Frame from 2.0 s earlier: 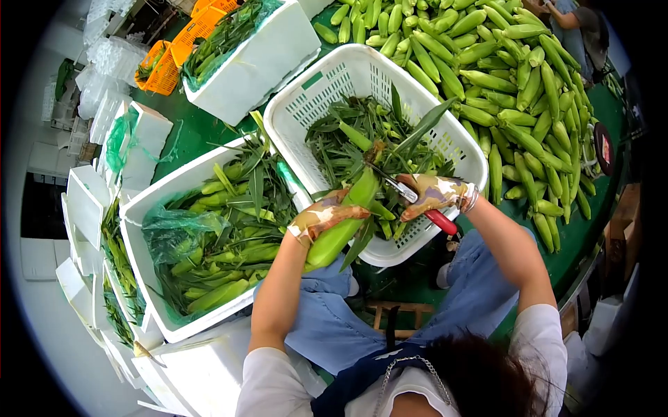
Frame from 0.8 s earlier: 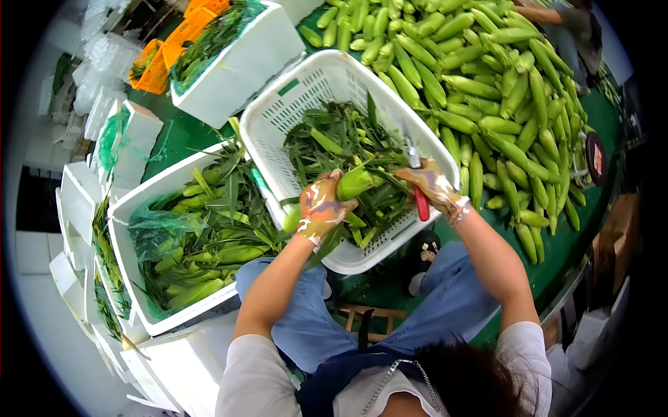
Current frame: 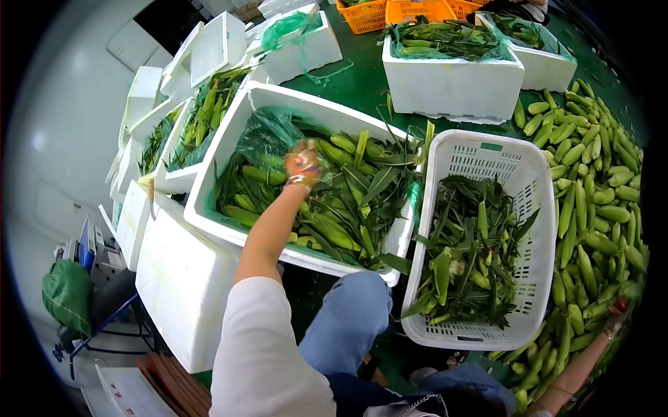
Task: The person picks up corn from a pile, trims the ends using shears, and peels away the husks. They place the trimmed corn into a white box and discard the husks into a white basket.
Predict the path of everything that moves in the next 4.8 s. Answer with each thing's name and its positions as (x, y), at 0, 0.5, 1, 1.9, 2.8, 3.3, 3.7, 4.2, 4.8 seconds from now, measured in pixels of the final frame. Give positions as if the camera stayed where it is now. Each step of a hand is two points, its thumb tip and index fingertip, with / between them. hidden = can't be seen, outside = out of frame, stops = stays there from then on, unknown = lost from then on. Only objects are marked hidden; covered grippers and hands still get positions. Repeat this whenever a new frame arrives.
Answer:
red-handled shears: (620, 305) (538, 336) (505, 315) (459, 315) (532, 284) (495, 287) (493, 293) (468, 319) (491, 290)
ear of corn in green husk: hidden hidden hidden (405, 158) (458, 200) (468, 214) (473, 214) (453, 199) (463, 211)
green plastic liner bag: (273, 138) (250, 131) (227, 123) stops
left hand: (322, 157)/(307, 141) (231, 107)/(231, 107) (291, 116)/(291, 106) (357, 215)/(356, 185) (428, 145)/(440, 152) (441, 181)/(455, 184) (439, 175)/(446, 181) (410, 155)/(413, 166) (412, 171)/(421, 173)

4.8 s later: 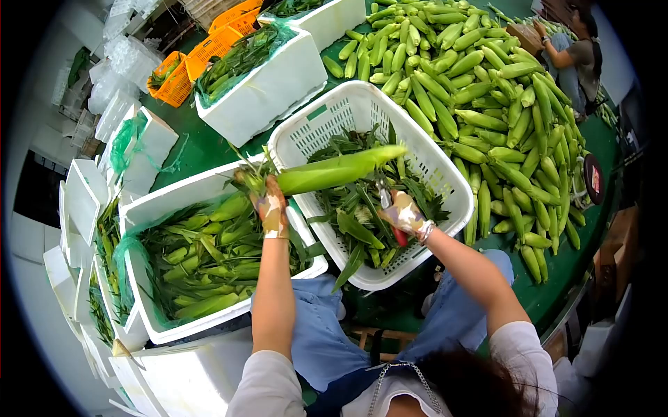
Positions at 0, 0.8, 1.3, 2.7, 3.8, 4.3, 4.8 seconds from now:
red-handled shears: (388, 205) (384, 223) (435, 189) (393, 243) (406, 201) (412, 183) (403, 206)
ear of corn in green husk: (318, 175) (337, 196) (320, 209) (333, 207) (350, 230) (357, 230) (353, 219)
left hand: (259, 182)/(266, 178) (309, 161)/(317, 168) (308, 173)/(316, 178) (342, 198)/(337, 185) (331, 203)/(344, 198) (370, 213)/(365, 202) (339, 170)/(352, 182)
right hand: (376, 212)/(385, 208) (368, 237)/(365, 206) (417, 198)/(415, 182) (381, 260)/(382, 232) (386, 215)/(390, 189) (395, 197)/(399, 186) (388, 213)/(404, 199)

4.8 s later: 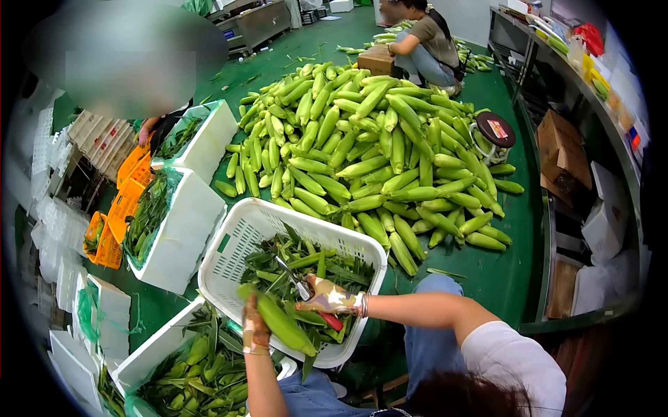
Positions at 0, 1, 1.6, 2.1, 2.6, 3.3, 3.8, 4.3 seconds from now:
red-handled shears: (308, 295) (301, 307) (362, 251) (427, 153) (468, 230) (399, 283) (384, 284) (357, 302)
ear of corn in green husk: (280, 322) (253, 320) (325, 258) (411, 130) hidden hidden hidden hidden
left hand: (248, 291)/(264, 295) (207, 301)/(224, 298) (194, 306)/(199, 306) (210, 307)/(214, 307) (200, 338)/(204, 337) (208, 390)/(211, 391) (198, 351)/(190, 342) (202, 361)/(184, 352)
right hand: (296, 307)/(308, 288) (291, 321)/(302, 302) (358, 267)/(357, 241) (427, 163)/(438, 157) (451, 231)/(457, 224) (397, 268)/(384, 276) (378, 281)/(372, 285) (339, 313)/(343, 307)

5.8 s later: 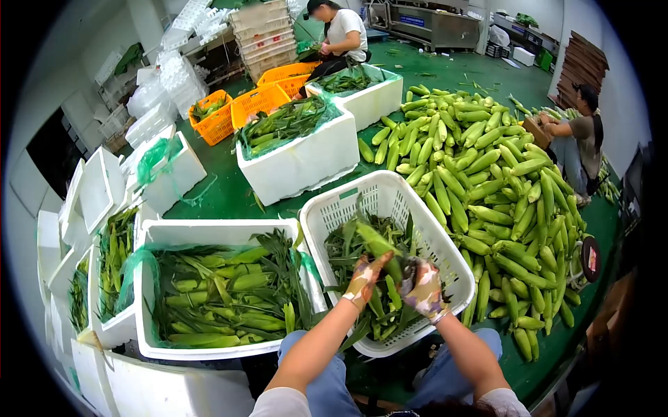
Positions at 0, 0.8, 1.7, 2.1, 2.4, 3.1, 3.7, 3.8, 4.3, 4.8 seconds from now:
red-handled shears: (408, 273) (388, 298) (406, 300) (407, 303) (417, 300) (412, 308) (418, 277) (419, 283) (408, 306) (404, 307)
ear of corn in green husk: (380, 248) (344, 251) (376, 275) (360, 279) (361, 298) (350, 288) (364, 318) (356, 300) (355, 288) (387, 287)
left hand: (384, 252)/(384, 252) (303, 236)/(311, 230) (372, 251)/(369, 250) (369, 275)/(354, 256) (380, 300)/(367, 279) (360, 292)/(357, 269) (374, 321)/(380, 304) (366, 298)/(366, 283) (353, 259)/(366, 271) (383, 260)/(396, 266)
right hand: (401, 282)/(415, 260) (372, 301)/(386, 291) (385, 307)/(393, 289) (395, 316)/(404, 289) (402, 308)/(405, 292) (402, 324)/(396, 312) (408, 287)/(407, 289) (405, 290)/(405, 285) (396, 315)/(393, 299) (389, 316)/(398, 296)

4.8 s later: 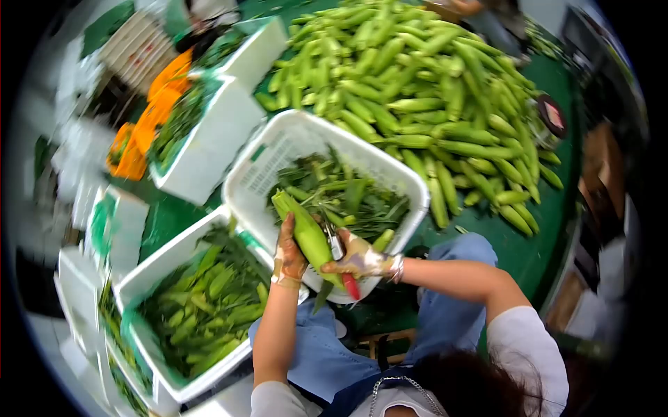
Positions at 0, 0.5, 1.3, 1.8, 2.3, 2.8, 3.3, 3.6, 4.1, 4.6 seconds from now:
red-handled shears: (338, 250) (470, 113) (338, 221) (294, 181) (288, 186) (307, 178) (319, 196) (341, 199) (332, 213) (330, 229)
ear of corn in green husk: hidden hidden (222, 280) (222, 280) (222, 280) (222, 280) (232, 282) (233, 283) (151, 317) (285, 220)
left hand: (287, 213)/(309, 211) (343, 284)/(329, 270) (224, 296)/(222, 291) (215, 319)/(211, 314) (219, 286)/(214, 286) (218, 294)/(209, 299) (233, 292)/(220, 290) (238, 286)/(223, 285) (138, 319)/(139, 308) (245, 208)/(259, 201)
right hand: (323, 268)/(330, 240) (473, 121)/(477, 110) (341, 231)/(343, 211) (299, 192)/(299, 186) (297, 193)/(302, 173) (294, 183)/(295, 178) (306, 209)/(310, 190) (319, 211)/(331, 188) (313, 224)/(324, 204) (316, 249)/(322, 216)

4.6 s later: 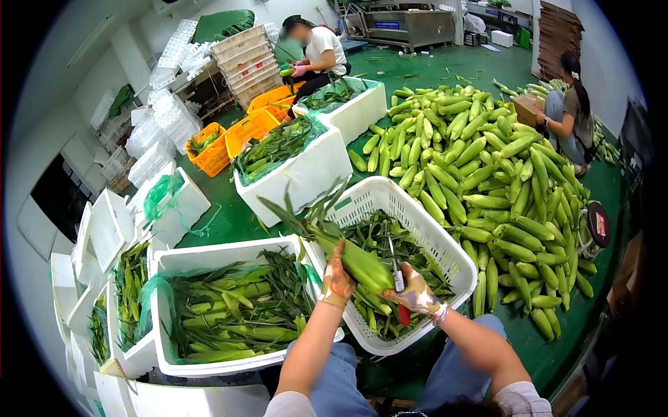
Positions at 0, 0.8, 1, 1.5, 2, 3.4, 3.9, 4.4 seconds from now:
red-handled shears: (399, 281) (388, 301) (392, 291) (404, 293) (404, 289) (469, 282) (541, 213) (500, 275)
ear of corn in green husk: (360, 265) (328, 249) (342, 252) (330, 270) (363, 255) (443, 265) hidden hidden
left hand: (336, 242)/(347, 241) (279, 249)/(290, 241) (292, 248)/(304, 242) (296, 240)/(301, 240) (350, 253)/(362, 240) (381, 250)/(381, 248) (233, 310)/(229, 311) (256, 300)/(249, 286)
right hand: (383, 294)/(395, 270) (378, 310)/(394, 285) (376, 296)/(383, 282) (394, 302)/(402, 296) (391, 287)/(387, 297) (455, 285)/(461, 278) (537, 206)/(535, 211) (492, 274)/(508, 261)

